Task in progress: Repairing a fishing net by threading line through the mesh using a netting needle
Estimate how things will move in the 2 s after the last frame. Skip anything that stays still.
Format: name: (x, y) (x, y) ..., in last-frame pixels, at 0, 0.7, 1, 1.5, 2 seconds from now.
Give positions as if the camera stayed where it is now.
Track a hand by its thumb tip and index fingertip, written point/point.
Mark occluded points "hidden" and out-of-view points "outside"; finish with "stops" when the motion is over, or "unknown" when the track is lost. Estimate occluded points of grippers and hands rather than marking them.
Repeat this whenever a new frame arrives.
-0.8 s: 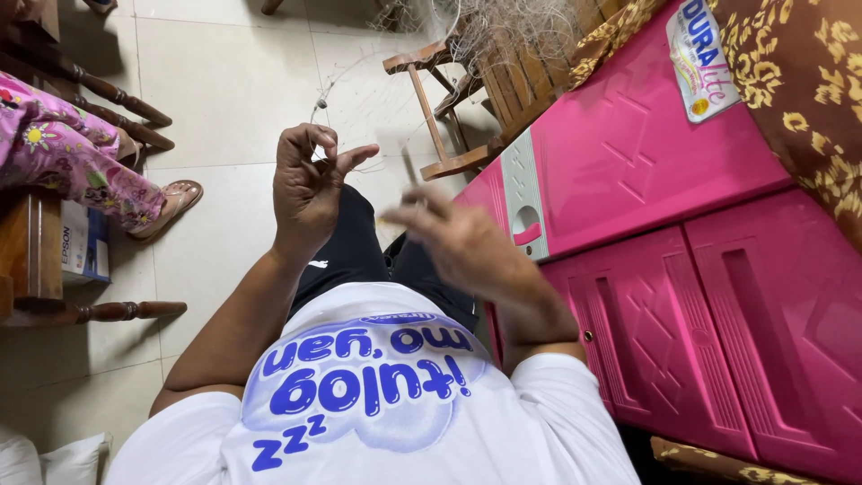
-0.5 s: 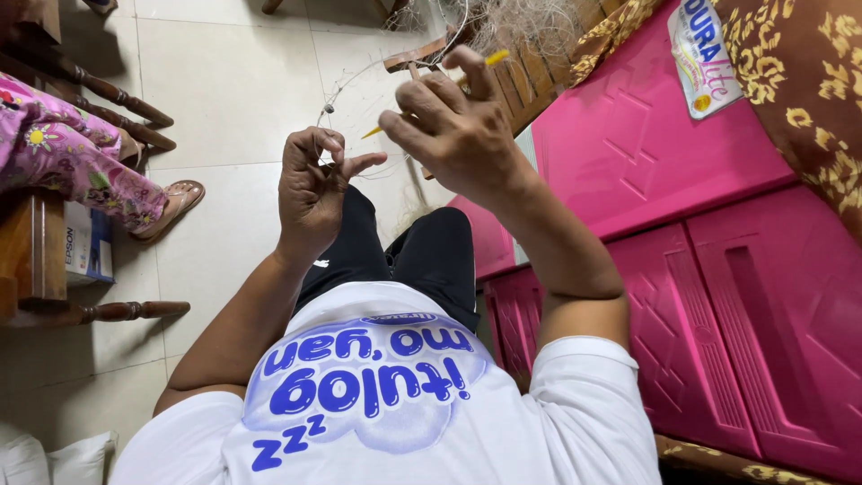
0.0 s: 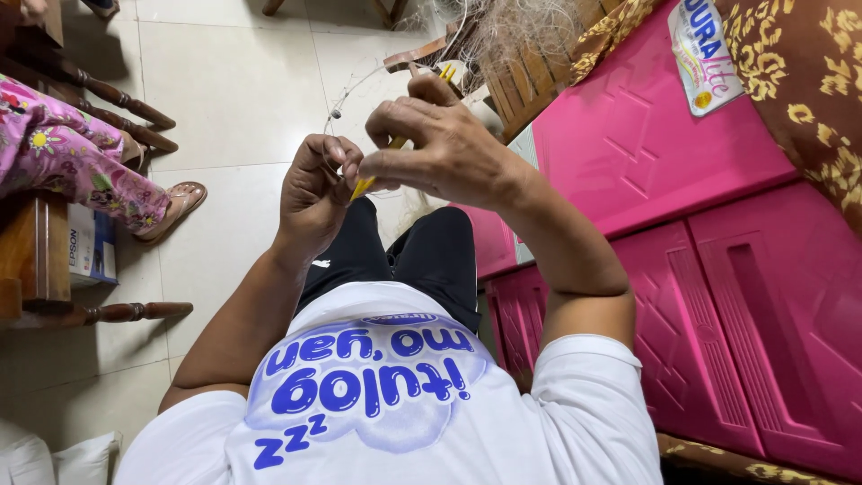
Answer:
yellow netting needle: (400, 137) (375, 160) (336, 211) (408, 205) (363, 284)
clear nylon fishing net with weighted line: (335, 113) (326, 110) (328, 108) (320, 105) (341, 120)
left hand: (358, 176)/(340, 163) (340, 183)/(326, 159) (349, 179)/(330, 156) (338, 182)/(324, 154) (351, 187)/(340, 168)
right hand: (361, 178)/(359, 169) (335, 186)/(339, 197) (301, 246)/(304, 252) (397, 225)/(402, 189) (330, 293)/(301, 272)

